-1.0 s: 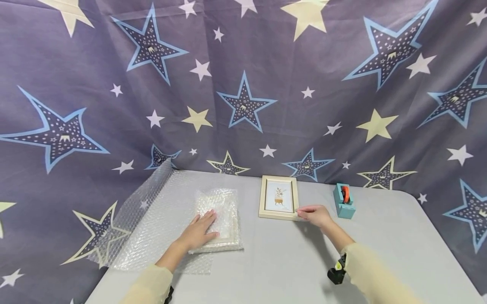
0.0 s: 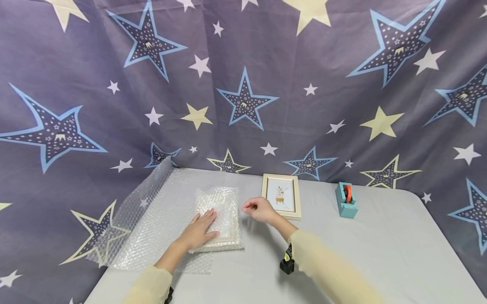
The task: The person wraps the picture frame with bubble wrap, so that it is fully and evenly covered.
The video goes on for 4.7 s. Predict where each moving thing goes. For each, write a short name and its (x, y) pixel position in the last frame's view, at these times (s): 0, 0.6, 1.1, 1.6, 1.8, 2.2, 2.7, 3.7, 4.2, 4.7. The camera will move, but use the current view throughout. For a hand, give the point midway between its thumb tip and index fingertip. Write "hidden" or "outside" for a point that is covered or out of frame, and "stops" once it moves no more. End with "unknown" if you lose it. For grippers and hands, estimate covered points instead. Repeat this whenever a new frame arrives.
piece of clear tape: (242, 210) (225, 212) (220, 213) (218, 211) (218, 211) hidden hidden hidden hidden hidden
right hand: (238, 210) (222, 212) (218, 216) (217, 215) (217, 213) (220, 211) (222, 214) stops

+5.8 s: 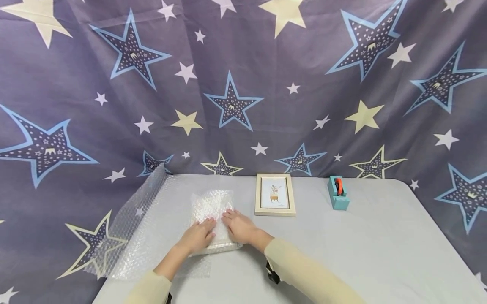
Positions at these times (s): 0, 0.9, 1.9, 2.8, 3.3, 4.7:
bubble-wrapped picture frame: (215, 222) (214, 221) (213, 221) (228, 216) (269, 217) (330, 250)
left hand: (210, 226) (210, 224) (186, 216) (202, 206) (240, 209) (297, 239)
right hand: (221, 221) (218, 220) (231, 214) (246, 209) (283, 210) (350, 239)

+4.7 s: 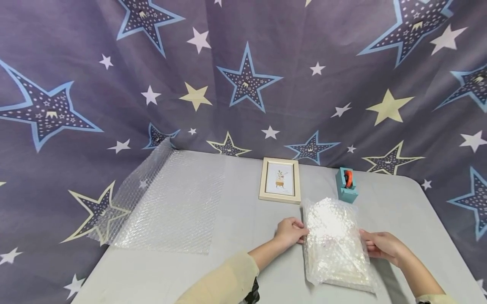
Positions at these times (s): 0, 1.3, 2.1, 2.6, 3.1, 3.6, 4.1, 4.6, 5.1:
left hand: (301, 229) (308, 230) (304, 228) (278, 206) (245, 194) (217, 192) (203, 196) (183, 195) (166, 189)
right hand: (355, 234) (362, 236) (367, 230) (354, 212) (314, 207) (284, 204) (264, 203) (251, 202) (239, 200)

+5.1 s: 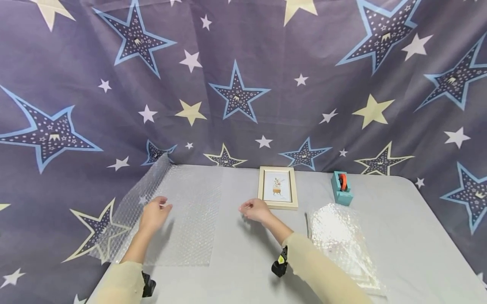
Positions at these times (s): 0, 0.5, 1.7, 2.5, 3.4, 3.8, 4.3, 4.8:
clear bubble wrap sheet: (159, 214) (159, 214) (161, 212) (162, 212) (181, 215) (197, 211) stops
left hand: (165, 201) (152, 196) (134, 197) (130, 202) (133, 203) (147, 191) (158, 185) (158, 186)
right hand: (236, 208) (226, 210) (212, 215) (210, 217) (225, 220) (238, 226) (235, 235) (226, 239)

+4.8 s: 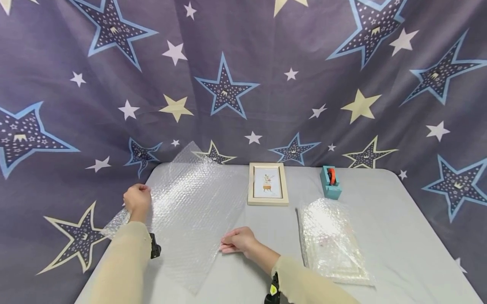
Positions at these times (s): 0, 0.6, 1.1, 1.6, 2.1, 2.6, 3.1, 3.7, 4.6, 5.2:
left hand: (143, 187) (147, 193) (167, 213) (169, 214) (175, 206) (222, 188) (240, 180) (243, 174) (247, 175) (248, 167)
right hand: (217, 239) (228, 223) (232, 209) (230, 214) (244, 207) (273, 192) (281, 186) (280, 184) (279, 183) (285, 177)

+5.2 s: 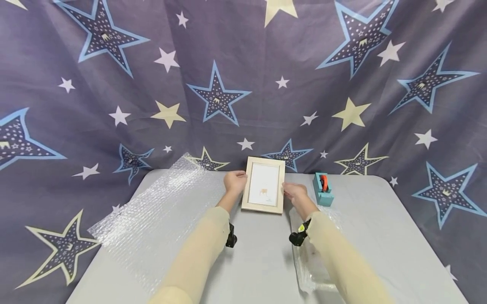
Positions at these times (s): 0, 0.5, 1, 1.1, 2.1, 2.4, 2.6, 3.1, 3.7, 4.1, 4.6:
clear bubble wrap sheet: (177, 220) (177, 220) (177, 220) (177, 220) (177, 220) (177, 220) (177, 220) (177, 220) (180, 224) (196, 222) (217, 220)
cream picture frame with deer print: (264, 185) (267, 182) (265, 178) (265, 178) (232, 189) (213, 193) (201, 200) (178, 215) (180, 220) (197, 219) (218, 217)
left hand: (241, 174) (243, 173) (241, 166) (241, 166) (206, 181) (186, 187) (174, 193) (155, 207) (155, 215) (171, 213) (193, 211)
right hand: (277, 184) (283, 182) (281, 177) (281, 177) (249, 185) (231, 190) (219, 195) (196, 213) (196, 216) (213, 215) (233, 214)

